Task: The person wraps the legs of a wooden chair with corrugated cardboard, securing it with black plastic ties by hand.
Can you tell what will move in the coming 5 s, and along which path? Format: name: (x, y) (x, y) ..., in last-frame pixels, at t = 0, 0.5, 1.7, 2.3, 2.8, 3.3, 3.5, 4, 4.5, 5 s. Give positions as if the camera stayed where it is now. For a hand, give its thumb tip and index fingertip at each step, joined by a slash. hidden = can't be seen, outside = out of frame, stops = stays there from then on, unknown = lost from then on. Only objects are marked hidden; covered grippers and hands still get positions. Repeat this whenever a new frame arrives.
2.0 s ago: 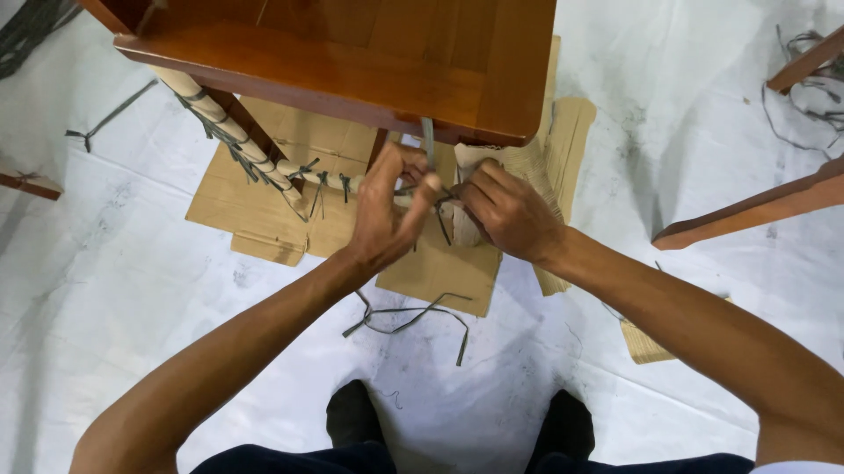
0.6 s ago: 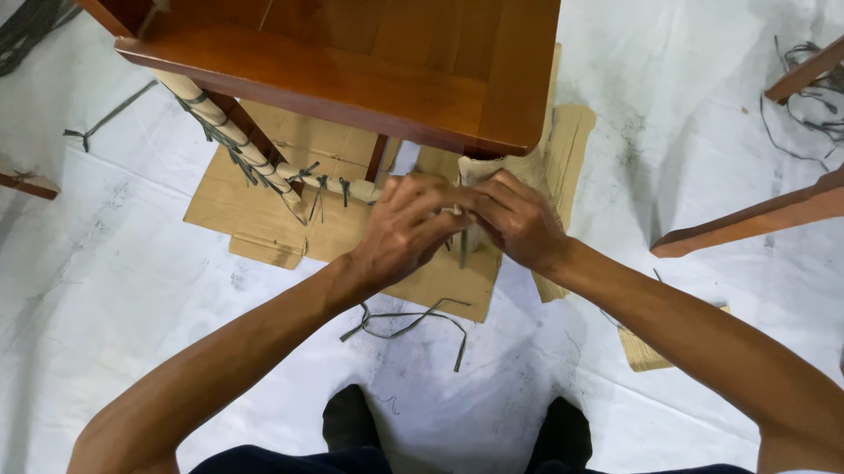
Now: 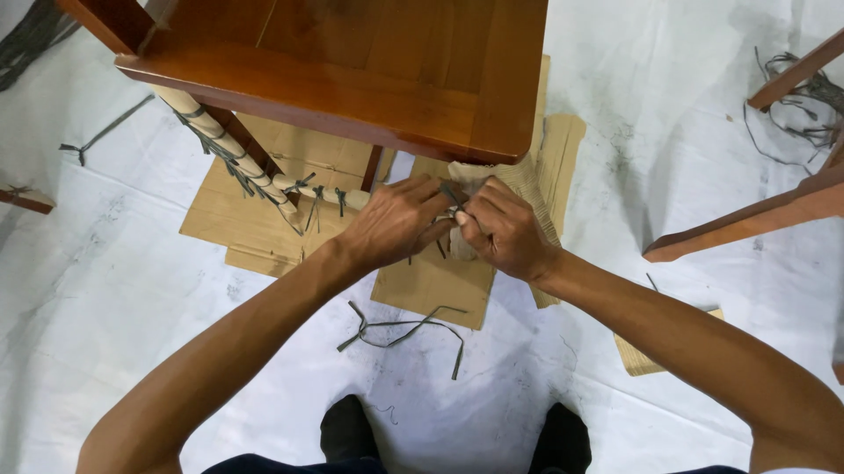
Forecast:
black plastic tie: (455, 205) (448, 212) (450, 194) (455, 194) (454, 196) (460, 191) (458, 191) (463, 191) (441, 193) (450, 194)
left hand: (448, 214)/(446, 206) (444, 233)/(445, 208) (411, 191)/(411, 204) (402, 170)/(407, 173) (402, 160)/(406, 164) (428, 192)/(428, 197) (434, 183)/(434, 192) (452, 194)/(441, 195) (439, 186)/(438, 187) (448, 197)/(448, 195)
right hand: (457, 213)/(469, 223) (455, 213)/(460, 218) (485, 207)/(485, 208) (488, 205)/(485, 198) (480, 204)/(480, 215) (482, 199)/(474, 202) (479, 200)/(471, 203) (476, 195)/(469, 196) (434, 209)/(430, 214) (469, 215)/(470, 210)

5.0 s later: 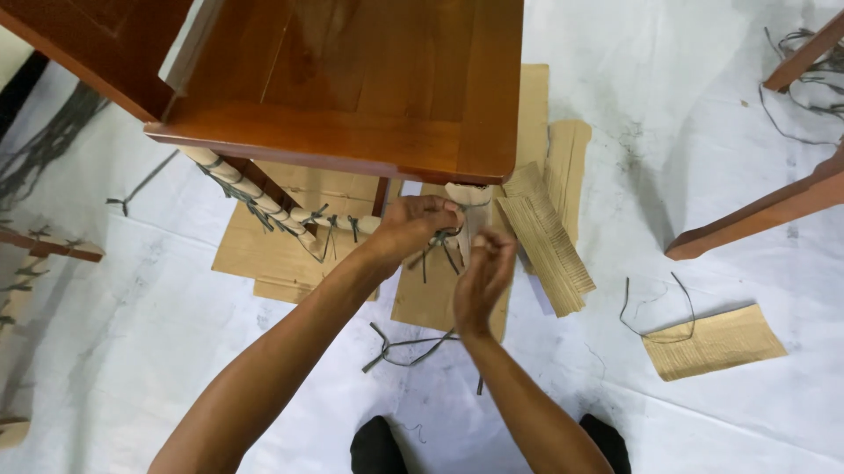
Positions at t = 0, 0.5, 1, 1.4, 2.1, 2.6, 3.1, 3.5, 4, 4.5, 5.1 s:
black plastic tie: (429, 340) (429, 340) (429, 340) (429, 340) (429, 340) (429, 340) (429, 340) (429, 340) (429, 340) (398, 333) (538, 294)
left hand: (460, 216)/(460, 212) (461, 218)/(461, 217) (454, 227)/(452, 225) (454, 223)/(451, 225) (449, 229)/(451, 229) (453, 230)/(454, 219) (443, 224)/(440, 224) (431, 219)/(428, 217) (319, 286)/(317, 267) (354, 332)/(359, 318) (509, 275)/(502, 254)
right hand: (482, 232)/(483, 226) (458, 229)/(457, 227) (462, 213)/(471, 217) (459, 217)/(455, 214) (451, 215)/(454, 218) (462, 219)/(458, 222) (468, 223)/(459, 220) (481, 228)/(473, 232) (414, 314)/(416, 316) (434, 358)/(430, 351) (582, 268)/(576, 277)

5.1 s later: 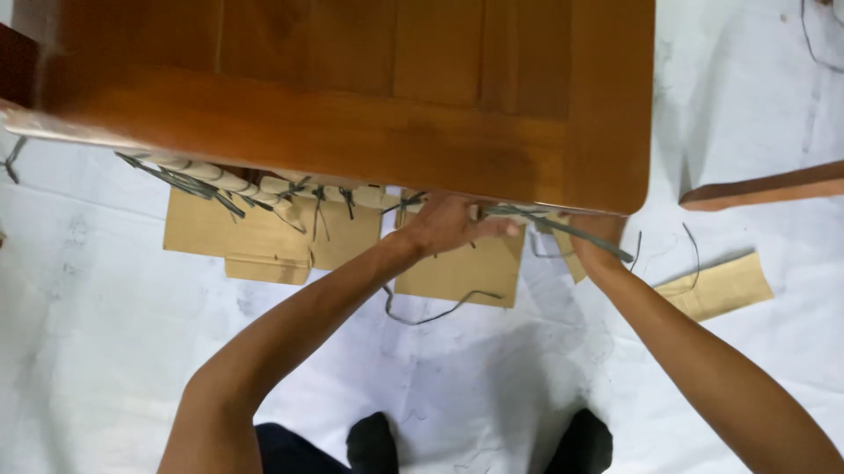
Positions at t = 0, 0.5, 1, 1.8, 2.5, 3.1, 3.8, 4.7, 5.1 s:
black plastic tie: (543, 255) (503, 247) (534, 215) (448, 151) (456, 190) (466, 191) stops
left hand: (513, 235)/(500, 203) (466, 211)/(410, 117) (438, 151)/(455, 135) (423, 207)/(429, 205) (463, 241)/(461, 243) (461, 216)/(464, 212) (450, 172)/(449, 166) (458, 190)/(454, 190) (463, 180)/(462, 203)
right hand: (580, 208)/(572, 217) (508, 161)/(506, 186) (515, 128)/(519, 151) (529, 191)/(506, 182) (484, 201)/(475, 189) (467, 211)/(459, 204) (478, 217)/(468, 213) (474, 212)/(476, 214) (469, 217)/(469, 211)

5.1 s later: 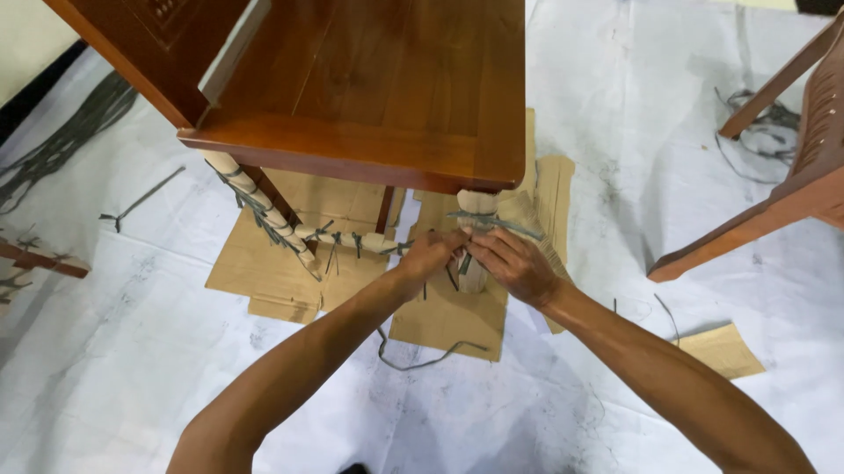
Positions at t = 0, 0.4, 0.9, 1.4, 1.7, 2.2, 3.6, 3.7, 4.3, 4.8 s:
black plastic tie: (467, 253) (463, 242) (472, 231) (469, 230) (466, 233) (469, 223) (469, 236) (469, 234) stops
left hand: (464, 232)/(464, 253) (455, 229)/(456, 236) (430, 217)/(431, 220) (431, 214)/(430, 217) (432, 213)/(434, 215) (445, 220)/(439, 216) (461, 236)/(461, 244) (456, 232)/(453, 244) (456, 237)/(455, 243) (439, 232)/(436, 230)
right hand: (468, 246)/(469, 243) (471, 250)/(472, 248) (496, 241)/(496, 241) (474, 244)/(483, 237) (479, 240)/(479, 243) (483, 233)/(473, 232) (459, 244)/(451, 254) (458, 243)/(456, 252) (463, 243)/(458, 245) (469, 232)/(458, 242)

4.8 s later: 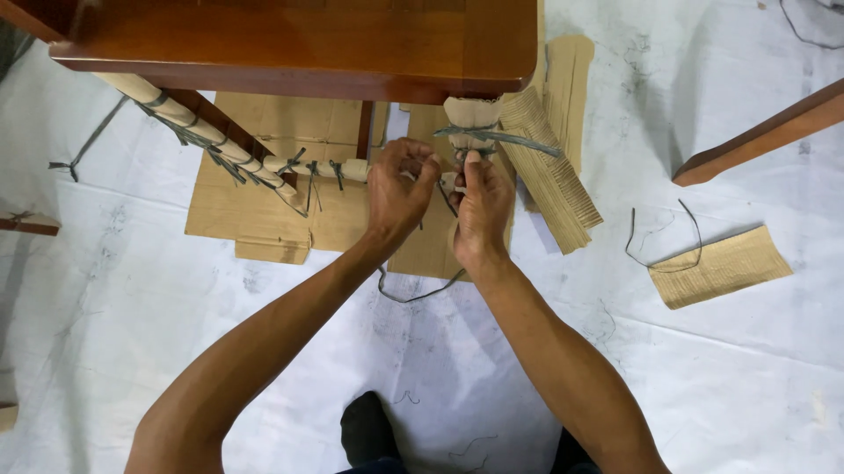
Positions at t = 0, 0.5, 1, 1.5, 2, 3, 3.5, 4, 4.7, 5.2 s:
black plastic tie: (472, 153) (468, 160) (469, 158) (466, 164) (456, 170) stops
black plastic tie: (422, 296) (422, 296) (422, 296) (422, 296) (427, 312) (432, 162) (440, 170) (443, 186) (454, 209) (458, 209)
left hand: (434, 159)/(431, 155) (456, 166)/(458, 160) (447, 156)/(446, 155) (439, 154)/(438, 152) (364, 232)/(366, 225) (422, 162)/(426, 165) (426, 192)/(426, 193) (438, 209)/(433, 213) (448, 195)/(441, 197) (449, 188)/(444, 192)
right hand: (472, 156)/(460, 170) (468, 161)/(461, 177) (479, 163)/(477, 175) (488, 186)/(481, 196) (433, 312)/(437, 309) (501, 162)/(501, 168) (478, 207)/(475, 209) (460, 201)/(457, 192) (457, 197)/(451, 196) (459, 196)/(456, 200)

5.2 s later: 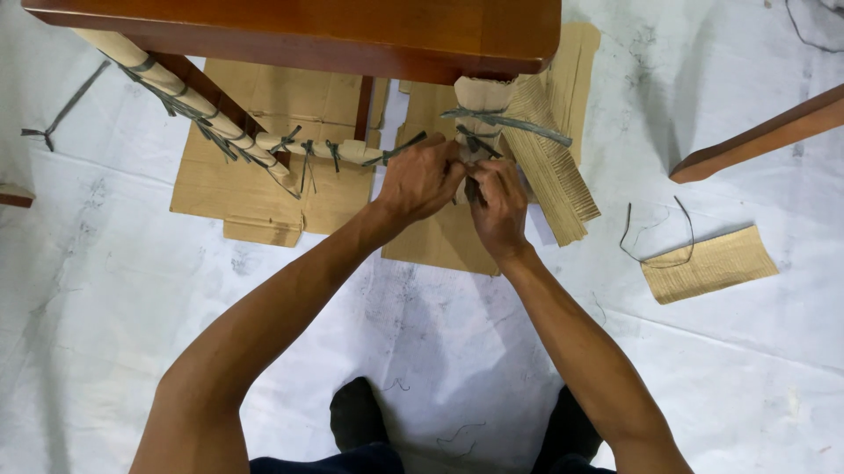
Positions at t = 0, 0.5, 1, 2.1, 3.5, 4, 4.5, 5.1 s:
black plastic tie: (470, 182) (467, 178) (474, 159) (472, 156) (467, 157) (468, 158) (472, 156) (467, 168)
left hand: (457, 163)/(452, 167) (458, 164)/(458, 170) (439, 145)/(429, 151) (431, 139)/(428, 142) (429, 139)/(429, 140) (434, 140)/(433, 138) (455, 165)/(454, 162) (456, 160)/(461, 166)
right hand: (469, 170)/(466, 174) (463, 171)/(461, 175) (498, 169)/(487, 171) (484, 160)/(492, 163) (468, 163)/(482, 167) (483, 158)/(480, 169) (486, 162)/(477, 168) (465, 177)/(454, 180)

